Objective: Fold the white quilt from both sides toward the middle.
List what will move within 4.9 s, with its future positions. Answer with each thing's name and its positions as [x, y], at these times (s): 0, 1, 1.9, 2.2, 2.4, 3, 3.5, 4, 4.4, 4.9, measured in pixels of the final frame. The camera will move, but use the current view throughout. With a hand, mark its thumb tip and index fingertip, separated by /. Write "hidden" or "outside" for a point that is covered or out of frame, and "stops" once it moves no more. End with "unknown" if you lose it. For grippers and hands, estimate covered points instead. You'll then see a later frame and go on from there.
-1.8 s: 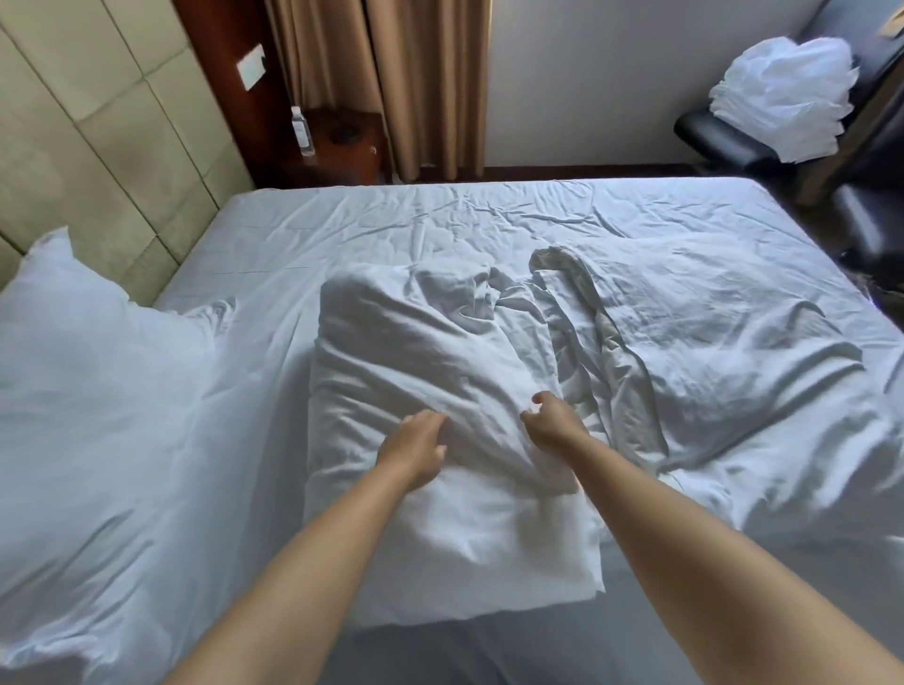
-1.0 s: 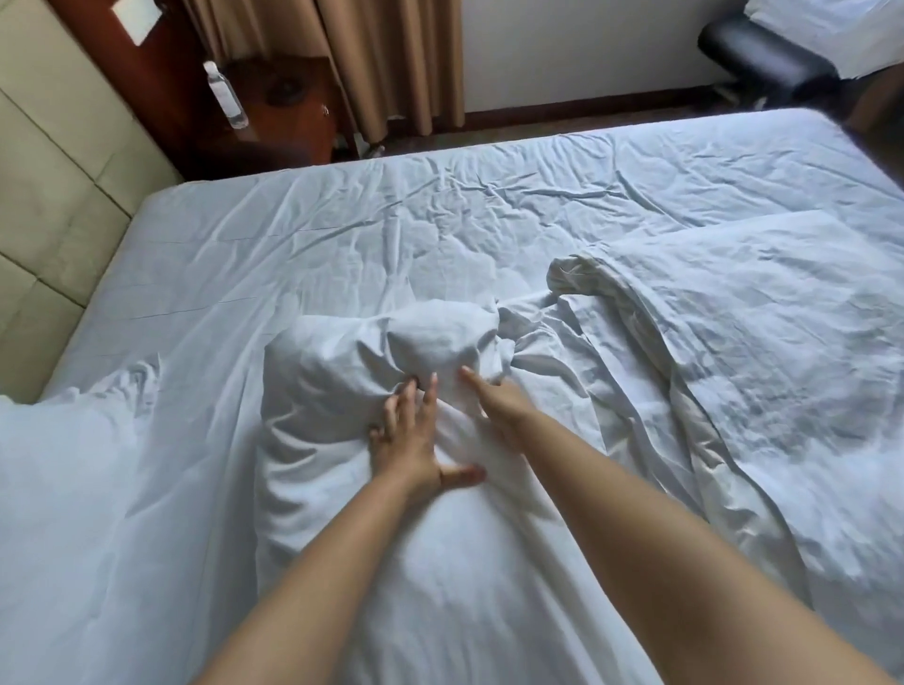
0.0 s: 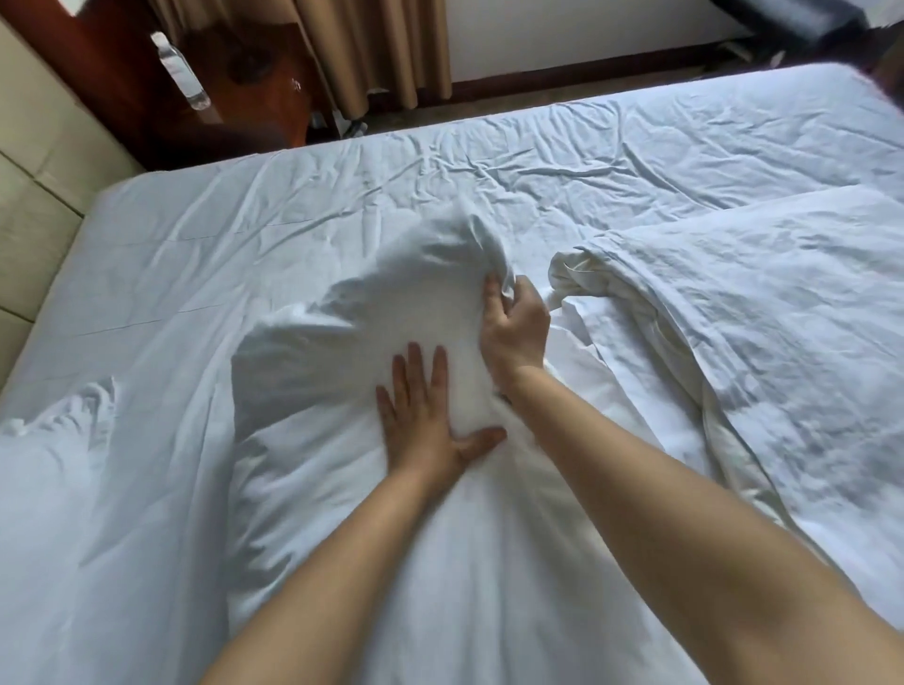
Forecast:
white quilt: [565, 459] [637, 586] outside outside [788, 647] outside [837, 659] [749, 587] [709, 571] [809, 618]
left hand: [500, 433]/[433, 349] outside outside outside outside outside outside outside/[574, 670] outside/[617, 675] outside/[663, 663]
right hand: [491, 278]/[489, 299] outside/[651, 616] outside outside outside/[869, 644] outside outside/[802, 661] outside/[849, 629] outside/[714, 634] outside

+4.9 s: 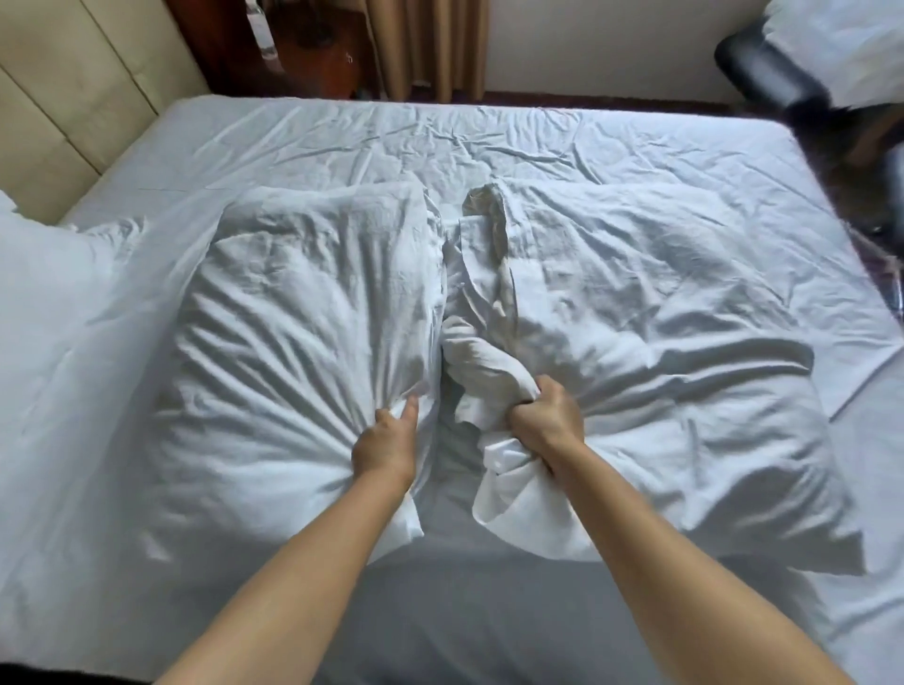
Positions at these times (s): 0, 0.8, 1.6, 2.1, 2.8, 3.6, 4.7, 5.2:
white quilt: [487, 360] [496, 375] [487, 379] [460, 383] [388, 369] [409, 366] [532, 391] [653, 398]
left hand: [389, 440]/[412, 391] [468, 423]/[461, 406] [449, 419]/[465, 429] [247, 443]/[249, 408] [218, 450]/[200, 418] [209, 448]/[171, 466] [439, 332]/[406, 320] [654, 300]/[658, 308]
right hand: [520, 411]/[520, 400] [523, 446]/[547, 394] [497, 458]/[486, 455] [309, 439]/[315, 402] [239, 451]/[282, 399] [259, 461]/[296, 407] [478, 398]/[489, 421] [618, 425]/[601, 436]

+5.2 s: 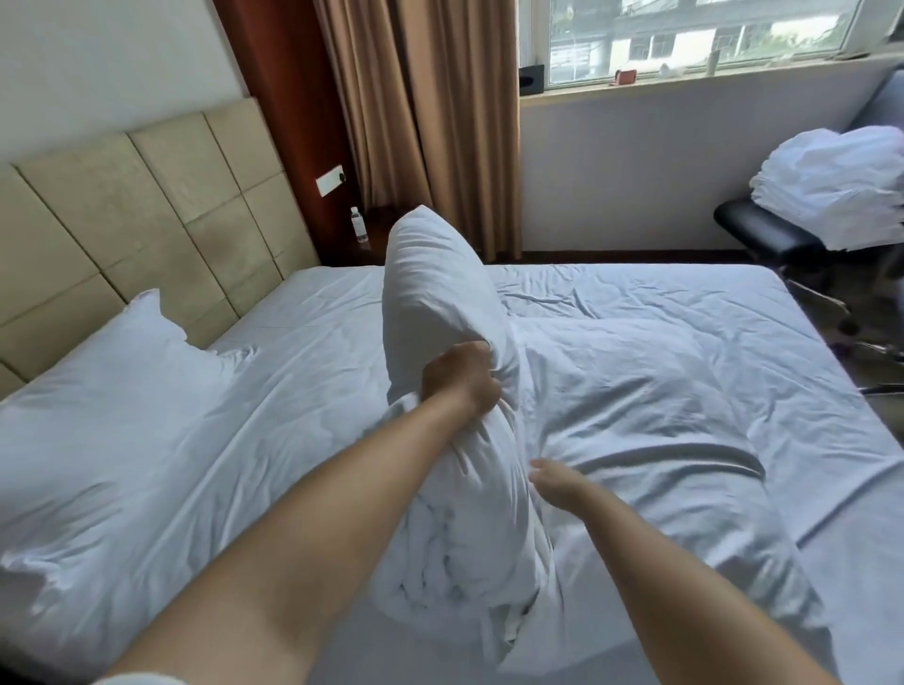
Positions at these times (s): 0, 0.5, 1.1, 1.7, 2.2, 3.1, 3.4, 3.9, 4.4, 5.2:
white quilt: [530, 445] [695, 417] [678, 423] [827, 429] [768, 431] [735, 410] [777, 420] [795, 410] [714, 396] [668, 448]
left hand: [489, 372]/[487, 374] [840, 435]/[825, 426] [773, 481]/[768, 476] [800, 403]/[782, 402] [860, 517]/[791, 471] outside/[810, 539] outside/[833, 542] [829, 470]/[782, 462] [670, 355]/[654, 371] [656, 422]/[626, 419]
right hand: [533, 479]/[526, 491] [766, 488]/[743, 487] [718, 408]/[714, 427] [839, 329]/[808, 341] outside/[899, 492] [832, 523]/[774, 475] [885, 511]/[821, 483] [833, 410]/[781, 394] [668, 332]/[634, 330] [657, 409]/[629, 390]

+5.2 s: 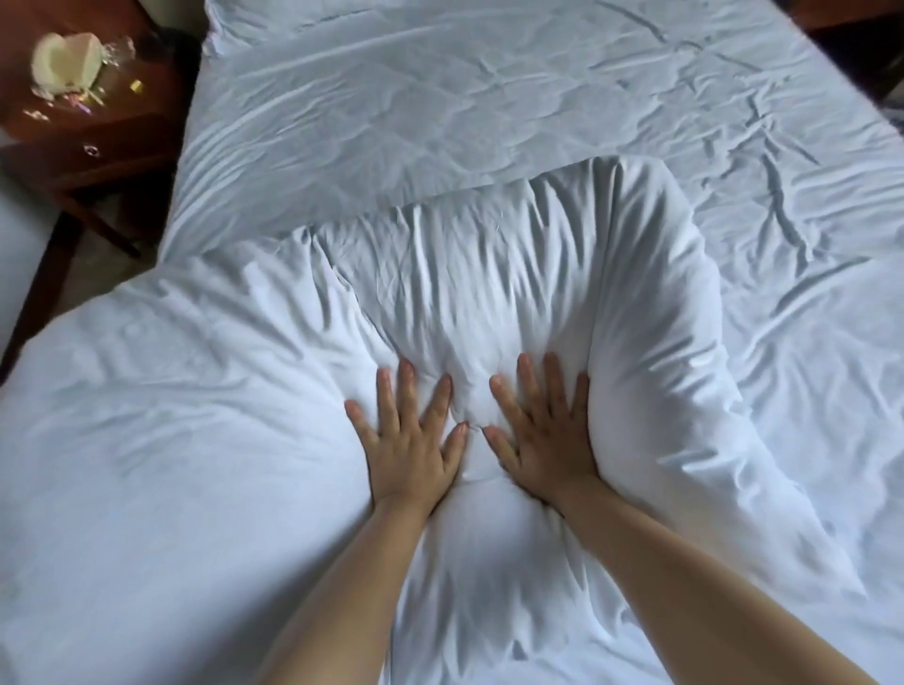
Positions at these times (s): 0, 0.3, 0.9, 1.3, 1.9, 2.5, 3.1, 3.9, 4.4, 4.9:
white quilt: [395, 438] [384, 430] [442, 403] [443, 410] [371, 470] [430, 453] [390, 493] [405, 390] [430, 405] [428, 435]
left hand: [459, 424]/[439, 374] [463, 401]/[445, 359] [552, 403]/[550, 353] [545, 405]/[545, 357] [462, 517]/[448, 469] [303, 551]/[276, 496] [213, 431]/[208, 367] [302, 365]/[280, 327] [309, 375]/[293, 340] [295, 458]/[286, 413]
right hand: [491, 426]/[496, 368] [544, 394]/[539, 356] [594, 400]/[628, 342] [590, 406]/[620, 356] [565, 536]/[574, 466] [365, 582]/[372, 500] [305, 436]/[321, 357] [345, 372]/[347, 322] [343, 377]/[355, 325] [360, 464]/[377, 396]

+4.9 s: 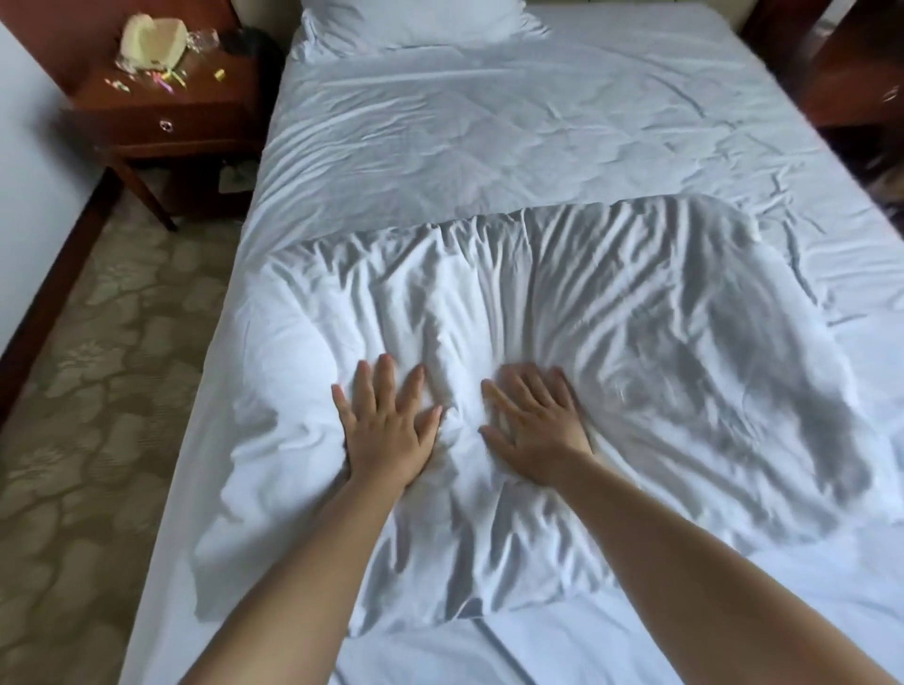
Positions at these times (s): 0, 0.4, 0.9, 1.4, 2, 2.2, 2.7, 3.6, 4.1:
white quilt: [544, 403] [505, 411] [520, 385] [527, 358] [498, 407] [519, 409] [550, 474] [474, 453] [269, 480]
left hand: [432, 410]/[411, 375] [490, 394]/[479, 350] [566, 308]/[558, 273] [588, 291]/[573, 262] [581, 411]/[565, 376] [557, 507]/[537, 476] [320, 629]/[302, 527] [244, 513]/[269, 509] [171, 590]/[157, 627]
right hand: [489, 420]/[494, 369] [599, 400]/[605, 343] [607, 302]/[614, 254] [594, 290]/[606, 253] [624, 431]/[637, 377] [624, 514]/[631, 443] [506, 612]/[523, 512] [271, 596]/[263, 477] [192, 675]/[219, 557]

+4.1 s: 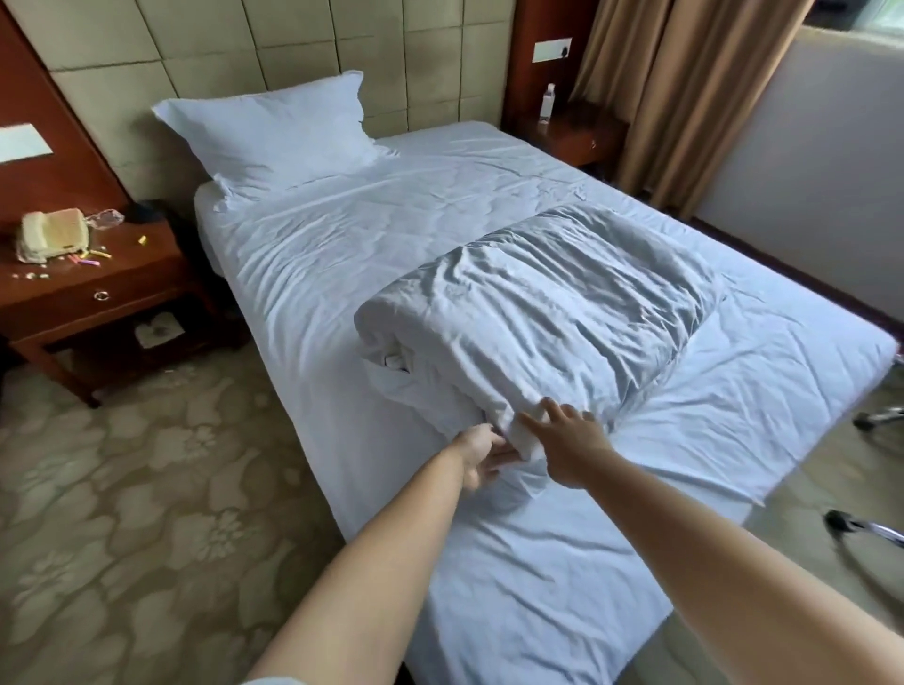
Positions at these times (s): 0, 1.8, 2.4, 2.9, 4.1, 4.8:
white quilt: [544, 325] [501, 307] [490, 306] [487, 296] [506, 300] [528, 308]
left hand: [500, 438]/[518, 439] [389, 335]/[386, 337] [382, 329]/[385, 331] [366, 328]/[378, 320] [403, 280]/[411, 269] [423, 277]/[421, 271]
right hand: [548, 450]/[516, 404] [397, 352]/[409, 351] [403, 381]/[410, 339] [405, 351]/[395, 317] [428, 278]/[447, 271] [425, 277]/[449, 272]

